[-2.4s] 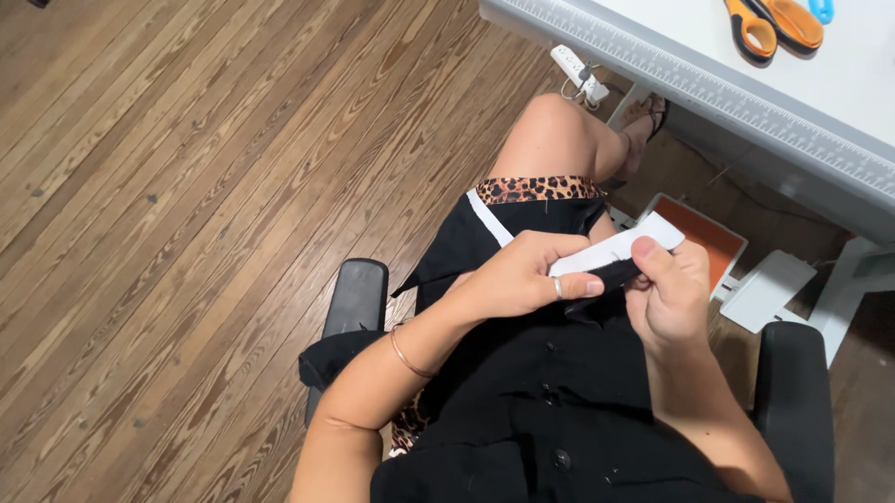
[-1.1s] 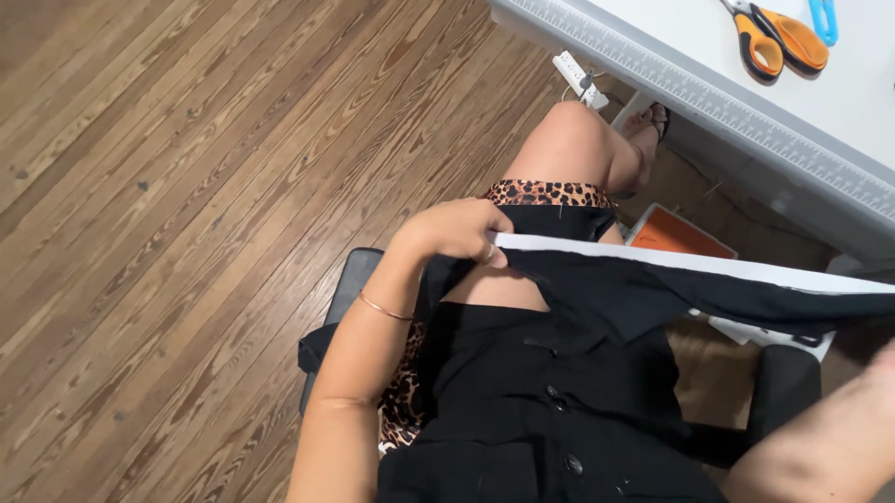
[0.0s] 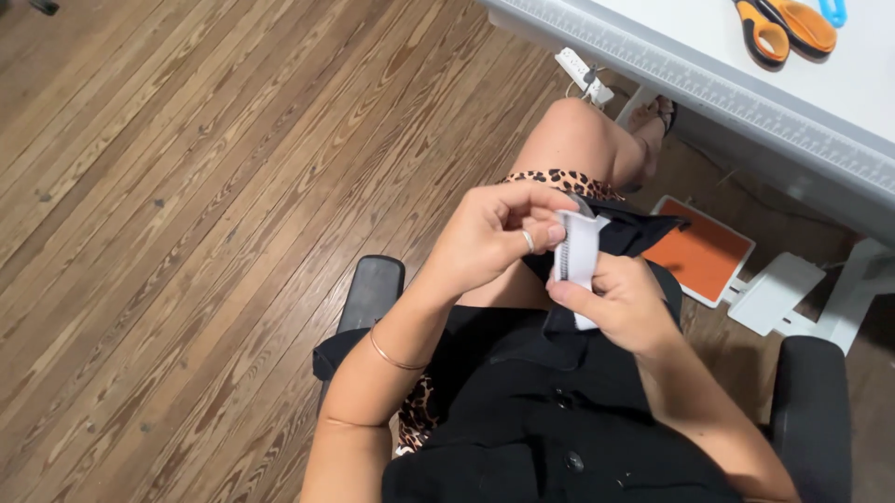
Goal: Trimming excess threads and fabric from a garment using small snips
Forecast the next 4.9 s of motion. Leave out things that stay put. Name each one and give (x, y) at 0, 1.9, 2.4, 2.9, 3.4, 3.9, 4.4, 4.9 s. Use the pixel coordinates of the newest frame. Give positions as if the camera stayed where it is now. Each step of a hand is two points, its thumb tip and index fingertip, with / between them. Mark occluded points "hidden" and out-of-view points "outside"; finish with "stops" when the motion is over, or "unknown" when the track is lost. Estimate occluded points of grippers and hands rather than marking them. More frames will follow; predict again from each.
black and leopard-print garment with white elastic: (587, 251) (565, 238) (560, 248) (564, 249) (573, 246) (579, 263) (560, 242) (576, 244)
small blue thread snips: (834, 10) hidden (632, 236) (658, 261) (616, 265) (630, 276) (629, 270) (824, 229)
left hand: (561, 231)/(572, 197) (559, 229)/(552, 168) (570, 224)/(570, 209) (571, 240)/(554, 242) (572, 232)/(573, 234) (588, 254)/(588, 253) (585, 262)/(582, 263) (585, 263)/(575, 259)

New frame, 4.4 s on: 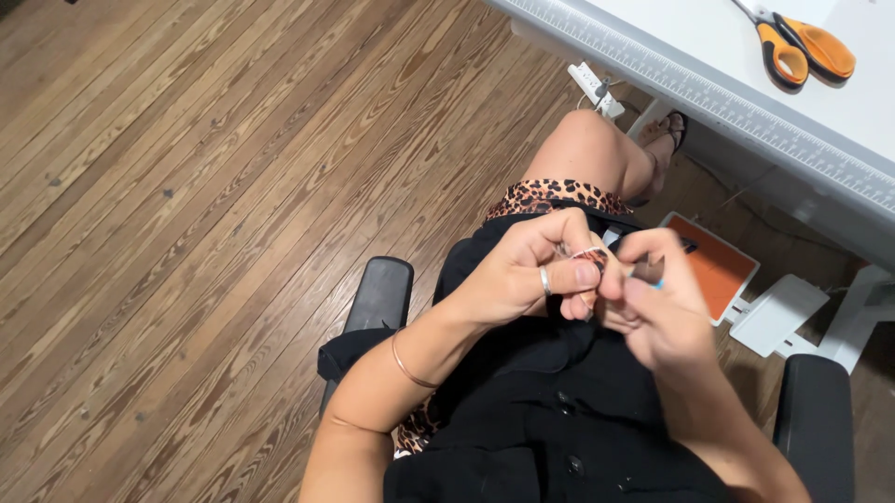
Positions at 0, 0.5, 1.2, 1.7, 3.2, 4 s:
black and leopard-print garment with white elastic: (576, 251) (591, 255) (580, 257) (592, 266) (634, 273) (634, 272)
small blue thread snips: (652, 284) (852, 251) (865, 214) (658, 274) (704, 286) (713, 297)
left hand: (601, 273)/(597, 274) (600, 274)/(589, 269) (558, 286)/(557, 281) (593, 280)/(600, 273) (623, 292)/(629, 287) (629, 298)/(634, 290)
right hand: (630, 277)/(634, 262) (819, 243)/(824, 235) (841, 215)/(858, 213) (634, 263)/(660, 268) (676, 291)/(689, 283) (683, 306)/(689, 299)

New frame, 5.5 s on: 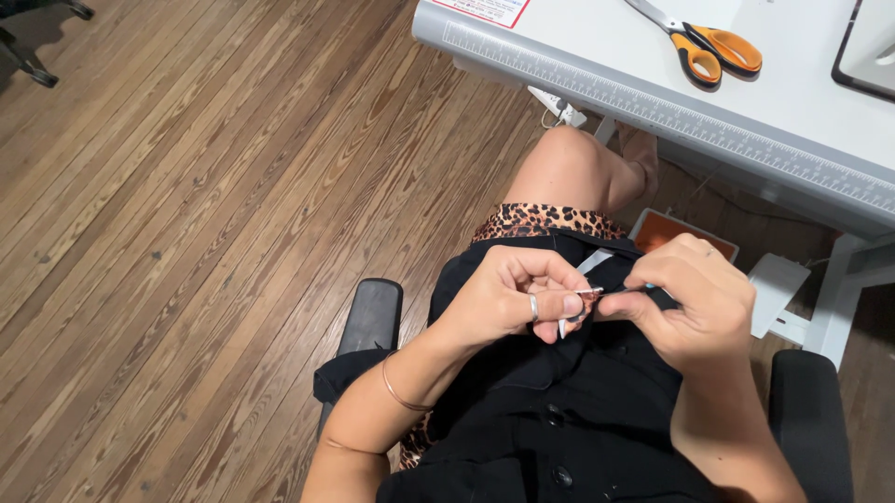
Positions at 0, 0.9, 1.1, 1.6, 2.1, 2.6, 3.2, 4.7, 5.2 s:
black and leopard-print garment with white elastic: (582, 279) (583, 279) (583, 275) (576, 275) (571, 274) (547, 265) (529, 260) (549, 263) (536, 272)
small blue thread snips: (636, 288) (630, 292) (613, 321) (629, 323) (613, 310) (588, 343) (562, 261) (604, 268) (589, 292)
left hand: (581, 307)/(586, 300) (581, 303)/(587, 296) (575, 288)/(583, 286) (571, 282)/(576, 279) (564, 278)/(569, 277) (500, 217)/(509, 217) (514, 237)/(521, 233) (553, 258)/(548, 266) (534, 238)/(535, 262)
right hand: (598, 299)/(629, 294) (598, 304)/(597, 300) (599, 327)/(610, 314) (607, 259)/(589, 269) (591, 261)/(572, 267) (573, 321)/(563, 322) (518, 258)/(519, 272) (570, 240)/(564, 237) (585, 248)/(574, 256)

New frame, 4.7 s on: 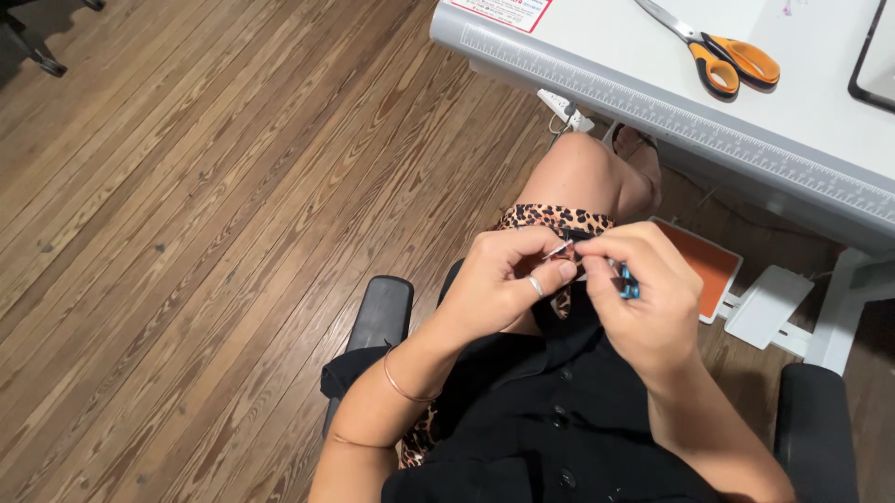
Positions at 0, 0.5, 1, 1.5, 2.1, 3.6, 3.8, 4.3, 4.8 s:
black and leopard-print garment with white elastic: (566, 272) (552, 281) (542, 270) (550, 257) (535, 257) (556, 261) (561, 261) (540, 258) (532, 252)
small blue thread snips: (624, 279) (607, 303) (653, 248) (695, 200) (575, 265) (624, 268) (651, 294) (706, 261) (569, 232)
left hand: (571, 268)/(565, 275) (551, 247)/(551, 271) (457, 198)/(465, 222) (488, 195)/(499, 207) (514, 210)/(522, 217) (549, 245)/(547, 265) (554, 248)/(554, 264) (466, 186)/(483, 188) (509, 211)/(514, 212)
right hand: (589, 251)/(583, 247) (604, 259)/(592, 266) (696, 261)/(688, 267) (642, 191)/(627, 157) (521, 250)/(529, 277) (612, 246)/(597, 252) (617, 266)/(607, 265) (680, 257)/(672, 254) (527, 236)/(531, 238)

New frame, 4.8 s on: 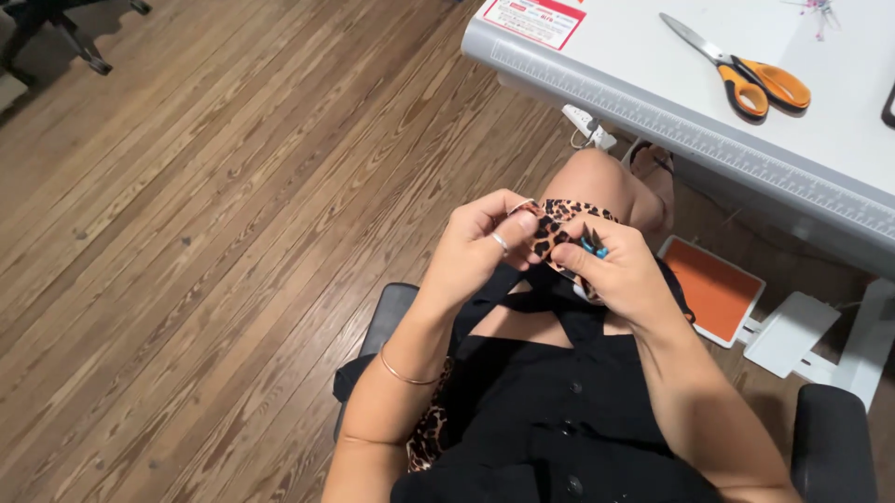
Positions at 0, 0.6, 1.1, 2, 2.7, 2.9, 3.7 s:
black and leopard-print garment with white elastic: (555, 263) (561, 266) (560, 274) (551, 264) (555, 267) (565, 267) (587, 277)
small blue thread snips: (593, 245) (612, 275) (608, 264) (643, 277) (626, 282) (649, 254) hidden
left hand: (535, 221)/(540, 222) (545, 218)/(546, 230) (558, 238)/(553, 251) (476, 186)/(485, 188) (542, 226)/(541, 234) (540, 223)/(539, 232) (580, 298)/(590, 259)
right hand: (551, 246)/(555, 249) (560, 265)/(574, 250) (586, 240)/(581, 246) (616, 271)/(607, 262) (566, 246)/(566, 234) (607, 235)/(613, 189) (606, 228)/(629, 253)

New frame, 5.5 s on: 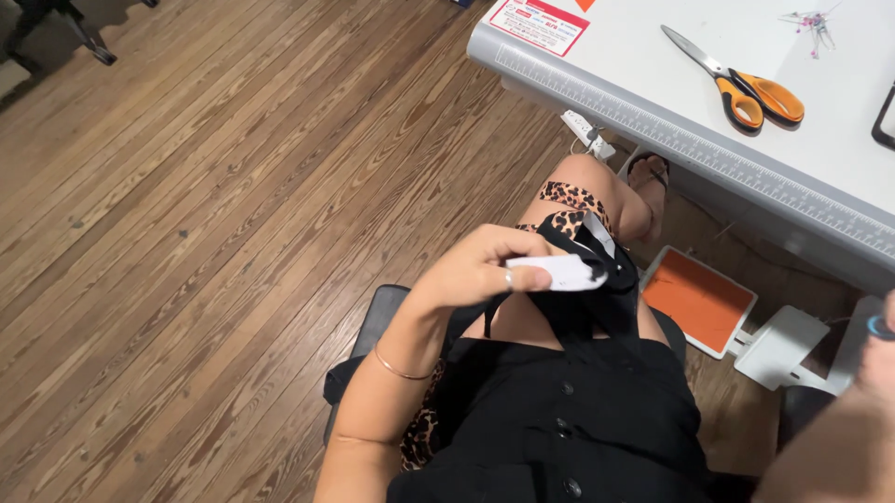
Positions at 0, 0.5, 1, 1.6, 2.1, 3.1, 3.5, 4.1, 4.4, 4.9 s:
black and leopard-print garment with white elastic: (580, 277) (596, 276) (578, 265) (535, 287) (588, 236) (561, 272) (565, 278) (549, 271) (556, 277) (556, 284)
small blue thread snips: hidden hidden hidden hidden hidden (623, 243) (618, 248) (610, 255) (599, 268) (612, 271)
left hand: (551, 283)/(543, 282) (557, 309)/(532, 306) (561, 291)/(566, 297) (528, 264)/(515, 299) (528, 224)/(541, 246) (537, 252)/(537, 247) (522, 203)/(530, 213) (541, 240)/(538, 257) (549, 277)/(554, 261) (534, 292)/(547, 275)

